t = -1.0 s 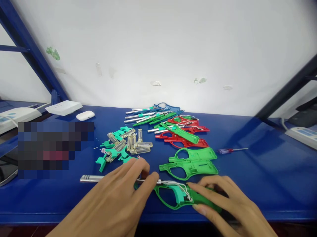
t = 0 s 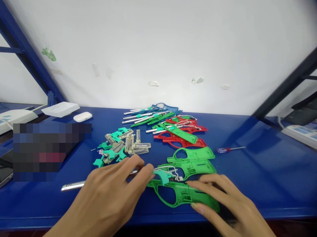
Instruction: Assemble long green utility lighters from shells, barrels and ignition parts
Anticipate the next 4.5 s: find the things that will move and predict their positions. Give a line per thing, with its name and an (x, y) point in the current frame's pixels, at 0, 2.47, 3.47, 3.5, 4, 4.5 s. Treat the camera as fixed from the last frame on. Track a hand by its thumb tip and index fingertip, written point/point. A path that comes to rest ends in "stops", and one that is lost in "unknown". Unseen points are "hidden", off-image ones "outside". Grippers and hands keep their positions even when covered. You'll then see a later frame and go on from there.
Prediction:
metal lighter barrel with teal fitting and wires: (106, 179) hidden (158, 129) stops
green lighter shell half: (186, 194) (186, 194) (185, 187) (186, 186) (185, 153) (182, 156)
green lighter shell half: (189, 169) (189, 169) (189, 169) (193, 167) (189, 145) (183, 146)
light green lighter shell half: (193, 155) (193, 155) (193, 155) (193, 155) (195, 139) (191, 139)
right hand: (194, 197)/(187, 185) (185, 126)/(184, 121) (192, 120)/(192, 116) stops

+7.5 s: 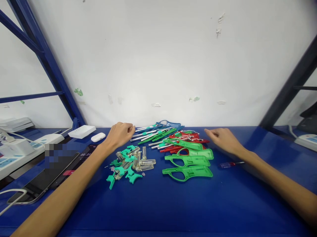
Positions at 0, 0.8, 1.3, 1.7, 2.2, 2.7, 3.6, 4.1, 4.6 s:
right hand: (202, 136)/(205, 133) (202, 137)/(204, 133) (202, 137)/(204, 133) (202, 136)/(204, 132) (204, 129)/(207, 117) (202, 134)/(203, 123) (205, 129)/(205, 122) (204, 130)/(204, 124) (204, 131)/(203, 126)

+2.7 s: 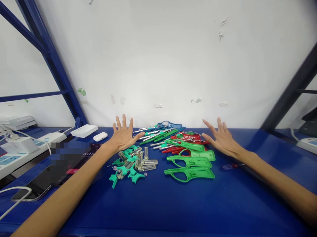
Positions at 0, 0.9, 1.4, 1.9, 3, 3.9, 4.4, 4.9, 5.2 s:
green lighter shell half: (191, 174) (191, 174) (191, 174) (191, 174) (191, 174) (190, 173) (194, 184) stops
left hand: (136, 133)/(133, 124) (143, 130)/(142, 123) (147, 133)/(147, 126) unknown
right hand: (204, 136)/(205, 125) (206, 131)/(207, 123) (206, 131)/(206, 126) (205, 132)/(205, 127) (204, 133)/(204, 128) (202, 136)/(201, 131) (198, 139)/(196, 134) unknown

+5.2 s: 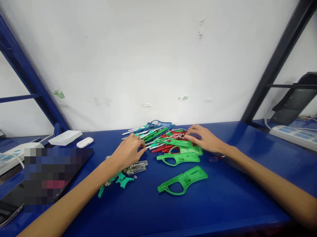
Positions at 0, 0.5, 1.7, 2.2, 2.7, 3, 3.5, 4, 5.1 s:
metal lighter barrel with teal fitting and wires: (155, 145) (155, 144) (154, 138) (153, 132) (153, 133) (153, 133) (154, 135) (154, 133) (157, 135)
green lighter shell cover: (179, 143) (184, 145) (193, 131) (193, 132) (186, 129) stops
left hand: (147, 150)/(146, 143) (146, 150)/(146, 143) (149, 137)/(147, 135) (144, 130)/(143, 129) unknown
right hand: (185, 139)/(183, 134) (184, 143)/(181, 137) (201, 132)/(203, 129) (200, 132)/(201, 129) (185, 137)/(184, 132) (184, 137)/(182, 133) (183, 136)/(181, 132) (184, 134)/(182, 132) (179, 141)/(176, 140)

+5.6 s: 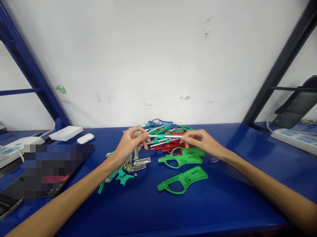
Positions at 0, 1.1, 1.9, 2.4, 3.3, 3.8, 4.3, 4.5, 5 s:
metal lighter barrel with teal fitting and wires: (159, 137) (158, 142) (154, 137) (153, 135) (156, 137) (156, 137) (156, 137) (153, 134) (153, 135)
left hand: (149, 132)/(150, 133) (158, 142)/(156, 141) (155, 138)/(153, 136) stops
right hand: (181, 141)/(178, 140) (180, 143)/(179, 143) (184, 135)/(181, 134) (185, 133)/(182, 132) (184, 136)/(181, 136) (184, 136)/(182, 135) (185, 136)/(182, 135) stops

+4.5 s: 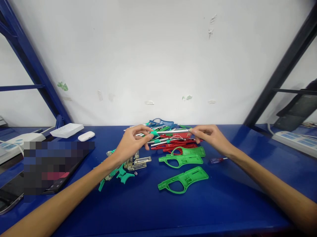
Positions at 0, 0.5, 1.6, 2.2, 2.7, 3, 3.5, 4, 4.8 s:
metal lighter barrel with teal fitting and wires: (154, 133) (154, 134) (158, 142) (152, 184) (141, 197) (140, 197) (139, 196) (136, 193) (136, 196)
green lighter shell half: (185, 180) (185, 180) (185, 180) (185, 180) (185, 180) (185, 180) (185, 180) (185, 180) (185, 191)
left hand: (154, 134)/(153, 133) (155, 135)/(153, 135) (160, 143)/(158, 141) (155, 183)/(160, 185) (139, 197)/(147, 190) (136, 199)/(146, 192) (136, 202)/(144, 188) (155, 202)/(165, 187) (142, 198)/(162, 188)
right hand: (188, 134)/(185, 133) (187, 135)/(185, 134) (182, 142)/(181, 142) (174, 172)/(182, 179) (165, 180)/(168, 184) (166, 184)/(166, 188) (167, 184)/(166, 189) (164, 184)/(164, 189) (174, 214)/(163, 186)

